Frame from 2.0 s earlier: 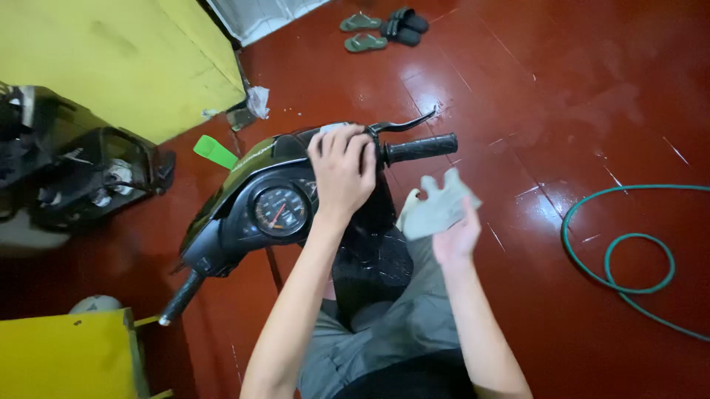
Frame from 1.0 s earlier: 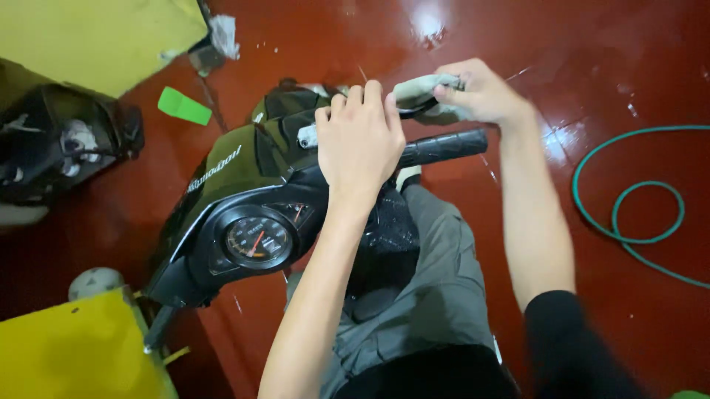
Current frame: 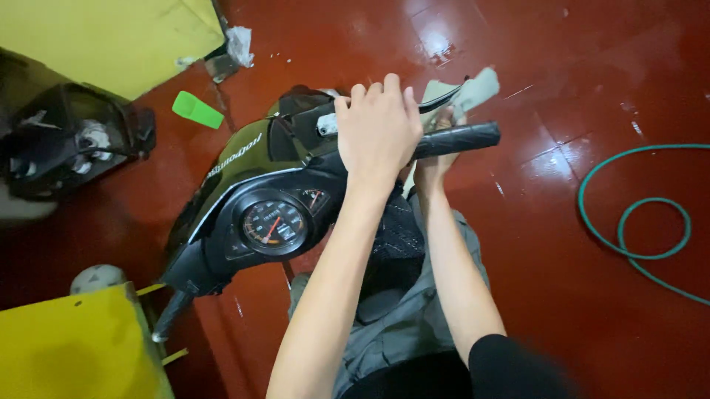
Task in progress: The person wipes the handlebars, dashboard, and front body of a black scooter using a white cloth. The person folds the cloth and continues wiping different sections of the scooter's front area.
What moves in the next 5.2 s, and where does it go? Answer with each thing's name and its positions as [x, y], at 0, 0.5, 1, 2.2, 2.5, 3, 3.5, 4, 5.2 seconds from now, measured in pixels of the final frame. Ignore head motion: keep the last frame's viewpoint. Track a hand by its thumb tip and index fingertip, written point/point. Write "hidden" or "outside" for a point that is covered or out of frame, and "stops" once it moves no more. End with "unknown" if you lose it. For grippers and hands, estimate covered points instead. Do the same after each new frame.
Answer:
white cloth: [453, 100] [412, 144] [399, 187] [472, 173] [375, 150] [397, 277] [313, 314] [181, 225] [173, 237]
black scooter handlebar with dashboard: [286, 205] [285, 209] [288, 207] [265, 213] [271, 217] [271, 217] [271, 217] [252, 208] [262, 216]
left hand: [406, 92]/[391, 97] [402, 90]/[389, 95] [410, 102]/[400, 113] [397, 182]/[371, 148] [391, 260]/[387, 244] [359, 279]/[384, 249] [304, 320]/[311, 314] [194, 223]/[199, 225] [197, 255]/[181, 242]
right hand: [451, 113]/[440, 110] [404, 154]/[398, 149] [395, 148]/[387, 143] [463, 186]/[458, 160] [368, 199]/[351, 170] [406, 261]/[392, 250] [313, 306]/[300, 303] [245, 201]/[229, 170] [244, 203]/[223, 178]

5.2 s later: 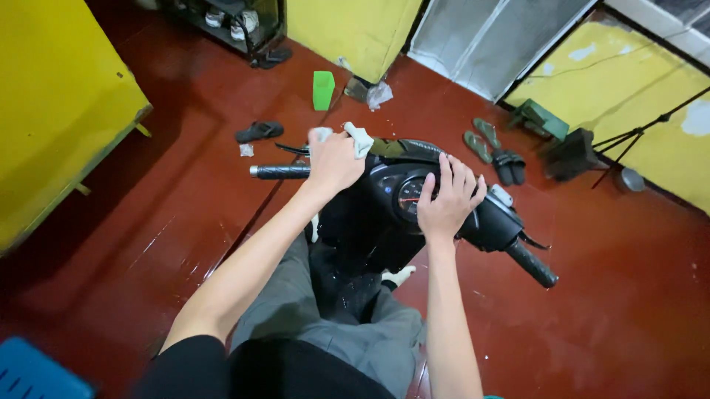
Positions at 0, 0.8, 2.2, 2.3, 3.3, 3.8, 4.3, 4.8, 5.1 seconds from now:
white cloth: [353, 139] [425, 135] [434, 148] [430, 157] [464, 170] [460, 178] [480, 168] [461, 179] [459, 166]
black scooter handlebar with dashboard: [419, 186] [421, 190] [428, 188] [428, 186] [429, 196] [429, 196] [429, 196] [429, 195] [434, 188]
left hand: [352, 161]/[346, 144] [421, 148]/[419, 147] [442, 165]/[420, 155] [433, 176]/[420, 161] [453, 193]/[439, 177] [417, 172]/[435, 165] [443, 138]/[456, 135] [420, 178]/[438, 163] [424, 168]/[424, 157]
right hand: [429, 172]/[440, 152] [434, 183]/[447, 161] [441, 177]/[450, 159] [443, 178]/[453, 160] [460, 200]/[465, 173] [500, 196]/[497, 190] [503, 180]/[497, 165] [512, 216]/[497, 194] [427, 181]/[436, 152]

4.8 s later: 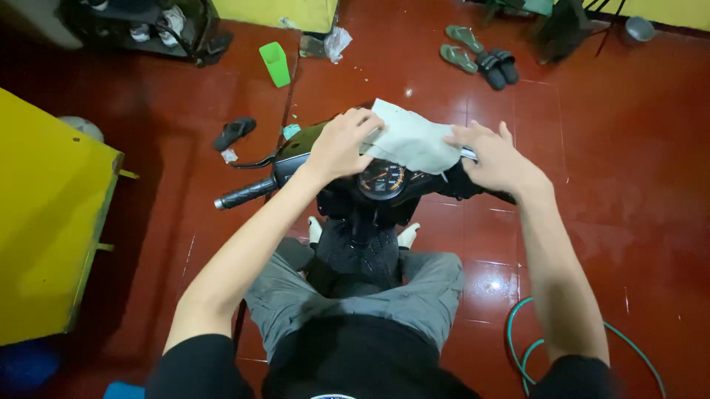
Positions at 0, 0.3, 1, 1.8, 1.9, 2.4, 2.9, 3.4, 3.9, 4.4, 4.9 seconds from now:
white cloth: [408, 139] [404, 125] [379, 113] [414, 121] [422, 121] [463, 133] [467, 131] [517, 122] [472, 132] [496, 154] [496, 157]
black scooter handlebar with dashboard: [379, 168] [378, 164] [371, 155] [384, 152] [384, 153] [393, 162] [401, 155] [397, 156] [395, 152] [396, 156] [398, 163]
left hand: [369, 151]/[380, 131] [364, 145]/[362, 132] [352, 125]/[348, 126] [355, 120]/[350, 125] [354, 121]/[350, 124] [362, 129]/[357, 129] [448, 139]/[434, 137] stops
right hand: [470, 158]/[449, 140] [377, 152]/[377, 117] [370, 103]/[368, 107] [398, 114]/[412, 133] [420, 129]/[436, 138] [455, 133]/[445, 139] [469, 134]/[458, 134] [513, 118]/[509, 127] [468, 144]/[468, 140] [486, 165]/[488, 178] [482, 154]/[491, 175]

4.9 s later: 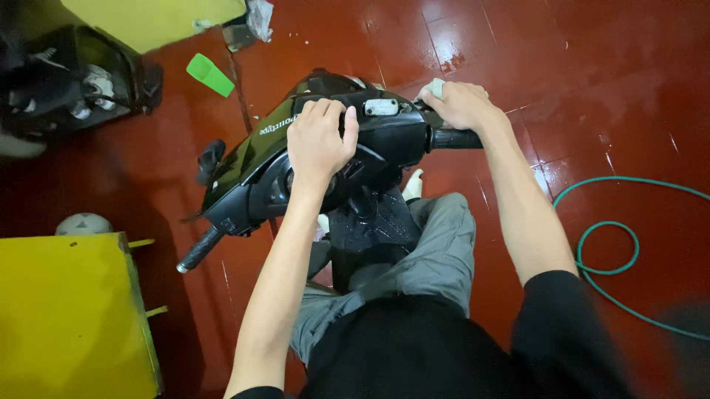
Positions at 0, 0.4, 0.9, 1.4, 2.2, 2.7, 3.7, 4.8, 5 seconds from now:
white cloth: [435, 90] [436, 66] [444, 97] [374, 116] [283, 110] [336, 145] [424, 94] [397, 84] [400, 84]
black scooter handlebar with dashboard: [311, 164] [309, 165] [309, 163] [297, 171] [291, 165] [294, 169] [314, 151] [311, 158] [310, 157]
left hand: [353, 110]/[342, 115] [352, 112]/[339, 116] [351, 109]/[337, 115] [296, 108]/[310, 115] [283, 128]/[267, 117] [299, 134]/[291, 124] [355, 110]/[338, 108] stops
right hand: [416, 96]/[440, 110] [424, 82]/[424, 82] [451, 80]/[466, 86] [388, 138]/[381, 122] [295, 132]/[303, 120] [331, 160]/[351, 174] [431, 103]/[429, 105] [390, 87]/[396, 89] [398, 96]/[392, 91]

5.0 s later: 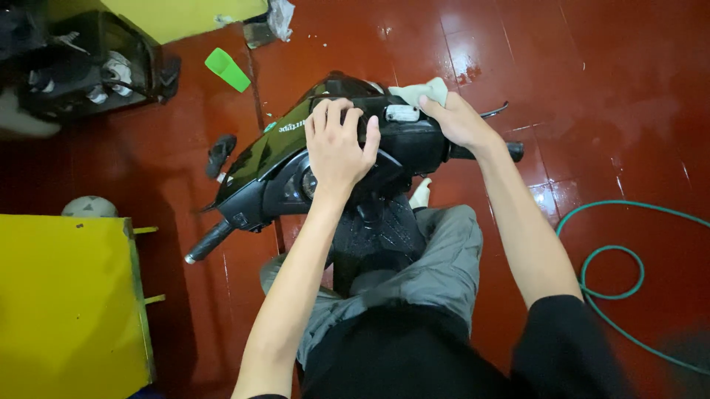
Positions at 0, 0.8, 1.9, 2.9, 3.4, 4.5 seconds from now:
white cloth: [422, 93] [368, 92] [463, 113] [477, 81] [410, 96] [499, 111]
left hand: [377, 115]/[360, 114] [378, 130]/[346, 85] [378, 122]/[356, 91] [369, 120]/[359, 122] [372, 114]/[362, 114] [368, 124]/[358, 130]
right hand: [419, 105]/[414, 99] [362, 101]/[382, 104] [451, 124]/[486, 131] [482, 71]/[481, 67] [370, 89]/[364, 100] [496, 142]/[507, 106]

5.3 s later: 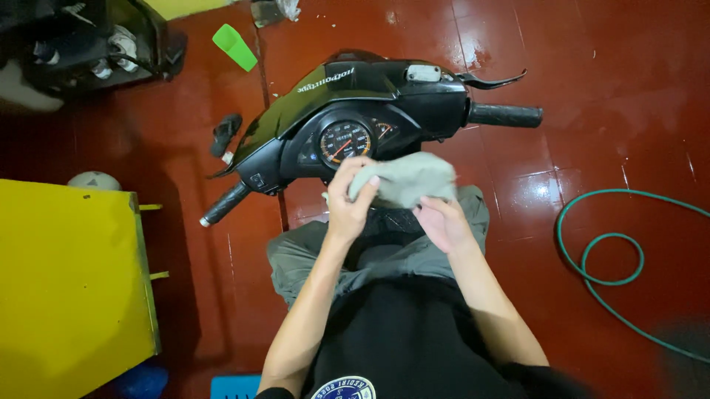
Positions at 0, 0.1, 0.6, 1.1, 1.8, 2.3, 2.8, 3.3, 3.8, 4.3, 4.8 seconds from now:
white cloth: [405, 181] [379, 185] [412, 217] [421, 196] [406, 151] [411, 157] [411, 150] [415, 156] [418, 161] [420, 165] [410, 173]
left hand: [378, 178]/[375, 182] [377, 174]/[382, 175] [425, 200]/[424, 192] [383, 105]/[368, 76] [377, 101]/[366, 75] stops
right hand: [421, 198]/[424, 172] [417, 201]/[418, 178] [402, 225]/[403, 212] [430, 179]/[427, 188] [437, 130]/[416, 122] [448, 128]/[423, 132] [443, 120]/[417, 104] [423, 116]/[404, 107] [427, 128]/[415, 118] [448, 155]/[428, 147] [448, 160]/[418, 152]

